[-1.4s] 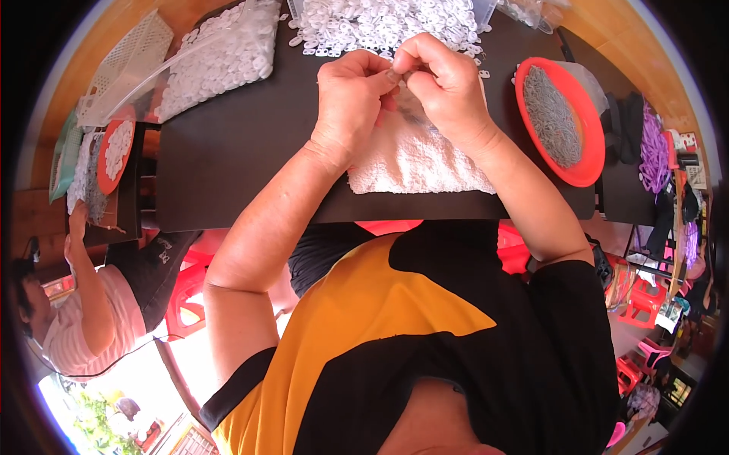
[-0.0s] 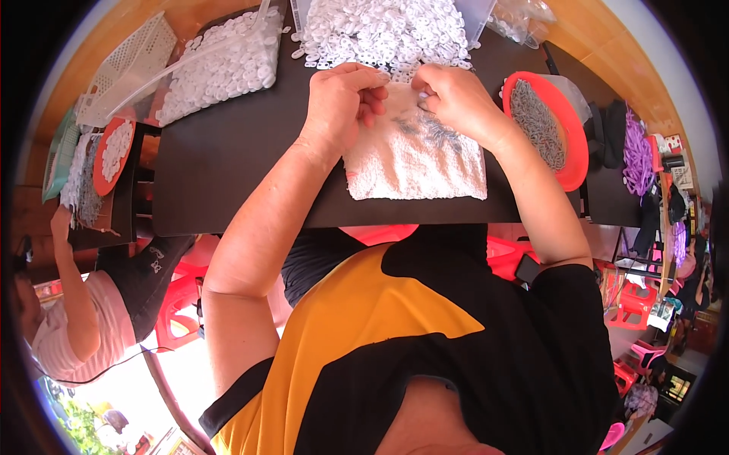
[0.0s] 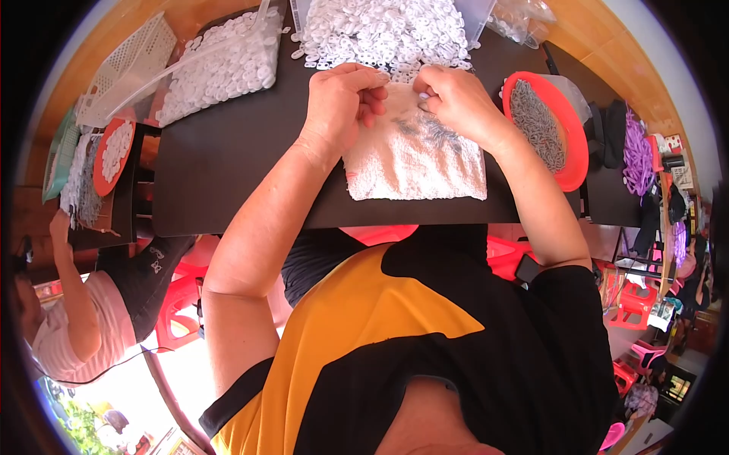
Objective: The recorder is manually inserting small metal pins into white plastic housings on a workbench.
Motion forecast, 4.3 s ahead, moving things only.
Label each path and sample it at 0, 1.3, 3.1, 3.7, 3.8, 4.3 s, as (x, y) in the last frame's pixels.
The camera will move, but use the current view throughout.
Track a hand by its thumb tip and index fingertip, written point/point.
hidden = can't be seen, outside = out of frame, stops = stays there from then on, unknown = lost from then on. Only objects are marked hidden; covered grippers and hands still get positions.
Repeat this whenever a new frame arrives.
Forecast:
white plastic housing: hidden (408, 74) (413, 109) (411, 111) (408, 113) hidden
left hand: (381, 77)/(383, 82) (390, 79)/(391, 82) (429, 126)/(415, 107) (425, 128)/(408, 110) (424, 127)/(406, 112) outside
right hand: (430, 98)/(423, 88) (416, 73)/(405, 61) (424, 98)/(421, 117) (419, 101)/(422, 120) (417, 103)/(420, 122) (438, 80)/(426, 68)

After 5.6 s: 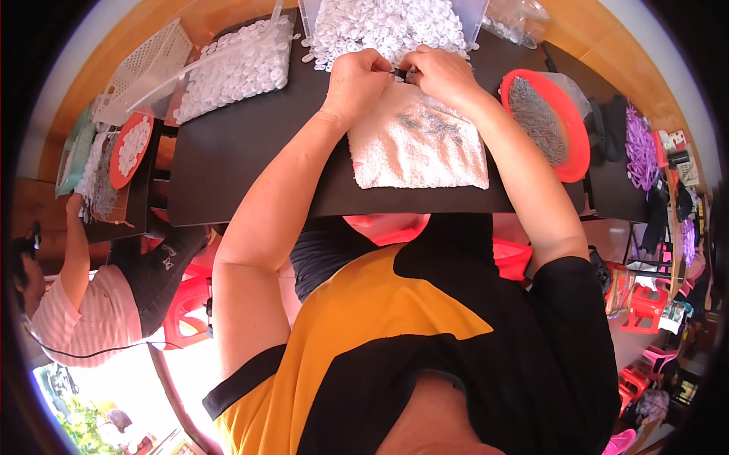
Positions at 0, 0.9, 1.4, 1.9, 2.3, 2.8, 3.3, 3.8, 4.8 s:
white plastic housing base: hidden hidden (413, 73) (399, 82) (403, 76) (410, 73) stops
left hand: (388, 77)/(386, 71) (390, 81)/(387, 74) (410, 69)/(411, 77) (392, 83)/(390, 84) (395, 73)/(397, 68) (404, 71)/(403, 65) (403, 67)/(400, 61) (404, 70)/(400, 62) (408, 71)/(410, 77)
right hand: (414, 76)/(408, 68) (419, 66)/(418, 64) (422, 78)/(420, 69) (416, 102)/(413, 100) (418, 81)/(414, 76) (422, 72)/(421, 68) (423, 69)/(421, 66) (424, 72)/(422, 68) (423, 73)/(422, 72)

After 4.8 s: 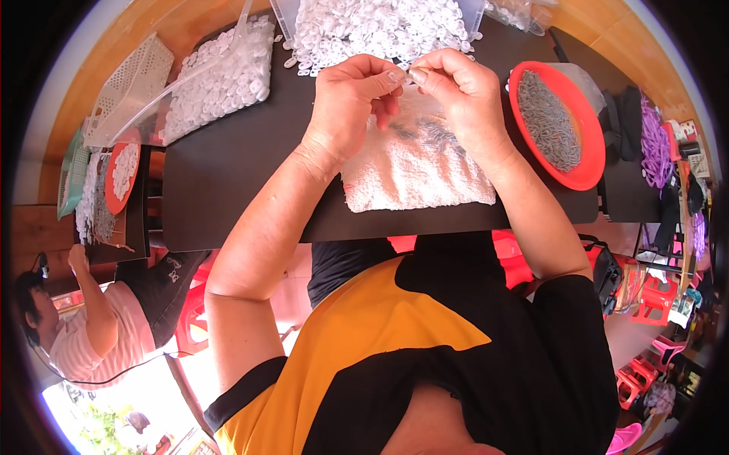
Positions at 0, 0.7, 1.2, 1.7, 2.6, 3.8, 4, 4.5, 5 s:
white plastic housing cover: hidden hidden (387, 25) (388, 22) (412, 64) (413, 70) stops
left hand: (400, 72)/(403, 79) (411, 93)/(405, 74) (403, 85)/(398, 86) (396, 78)/(390, 78) (394, 70)/(392, 73) (396, 72)/(396, 69) (392, 72)/(393, 70) (391, 76)/(394, 69) (401, 80)/(394, 72)
right hand: (417, 73)/(417, 72) (426, 72)/(421, 78) (388, 33)/(390, 26) (393, 23)/(386, 20) (422, 62)/(407, 52) (422, 68)/(411, 60) stops

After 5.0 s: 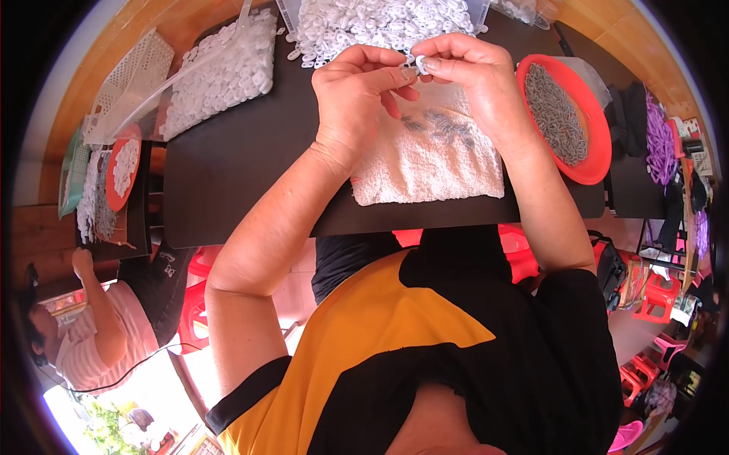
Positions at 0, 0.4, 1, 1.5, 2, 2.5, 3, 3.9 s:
white plastic housing base: (410, 67) (416, 74) (418, 75) (424, 79) (426, 80) (425, 90) (417, 82) hidden
white plastic housing cover: (421, 65) (416, 68) (417, 69) (423, 70) (425, 74) (424, 88) (417, 81) hidden
left hand: (407, 71)/(401, 63) (415, 73)/(408, 62) (421, 82)/(414, 60) (429, 85)/(420, 62) (436, 95)/(425, 69) (436, 101)/(431, 87) (426, 91)/(417, 71) (378, 64)/(375, 58)
right hand: (430, 63)/(415, 52) (430, 60)/(416, 61) (431, 65)/(426, 76) (435, 66)/(431, 79) (439, 69)/(435, 83) (437, 77)/(428, 94) (431, 68)/(423, 85) (410, 63)/(404, 61)

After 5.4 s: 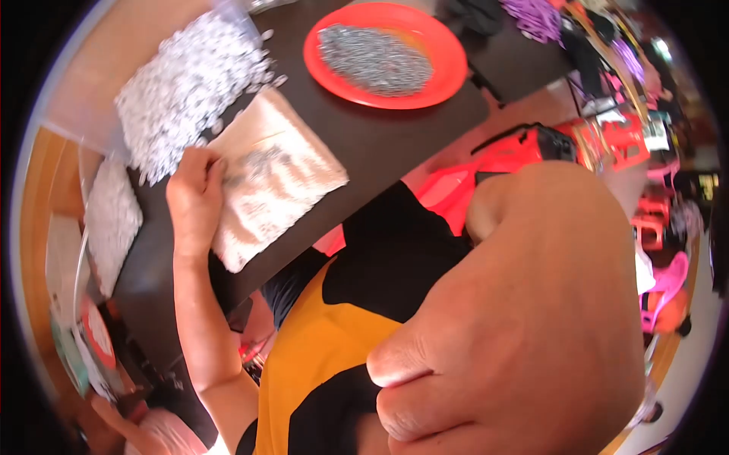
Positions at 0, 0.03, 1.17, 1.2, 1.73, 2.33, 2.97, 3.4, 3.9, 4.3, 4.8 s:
left hand: (225, 156)/(223, 154) (223, 156)/(221, 155) (228, 141)/(228, 135) (225, 142)/(225, 136) (213, 142)/(213, 140) (215, 136)/(218, 136) (214, 140)/(215, 140) stops
right hand: (430, 393)/(383, 382) (435, 396)/(390, 383) outside/(350, 433) (313, 418)/(311, 389) (247, 144)/(239, 147) (255, 126)/(249, 127) (238, 130)/(235, 125) (235, 128)/(228, 130) (245, 130)/(227, 132) (246, 121)/(239, 122) (251, 125)/(240, 113)

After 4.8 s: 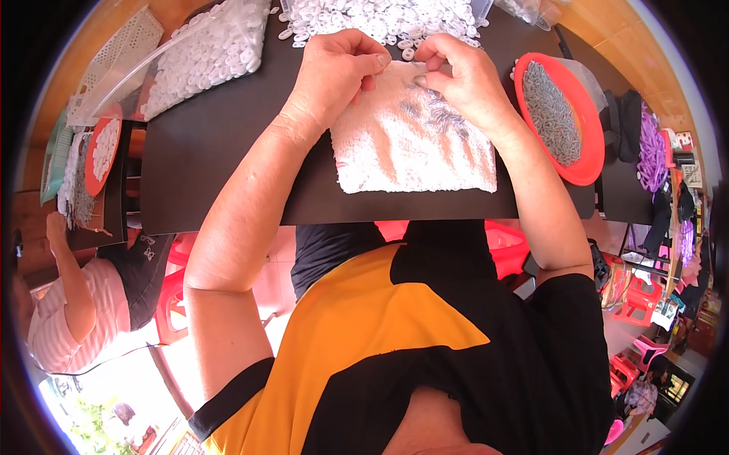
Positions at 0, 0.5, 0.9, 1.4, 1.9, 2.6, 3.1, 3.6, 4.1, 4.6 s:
left hand: (385, 61)/(385, 62) (386, 61)/(386, 61) (390, 51)/(392, 53) (388, 44)/(388, 45) (391, 50)/(391, 50) (391, 52)/(390, 59) (391, 56)/(390, 63) (391, 63)/(390, 68) (384, 53)/(383, 58) unknown
right hand: (422, 79)/(421, 62) (418, 66)/(417, 63) (422, 51)/(418, 48) (408, 44)/(404, 41) (407, 53)/(401, 49) (415, 55)/(407, 48) (417, 62)/(407, 57) (408, 67)/(402, 63) (431, 36)/(429, 30) (439, 38)/(437, 33)

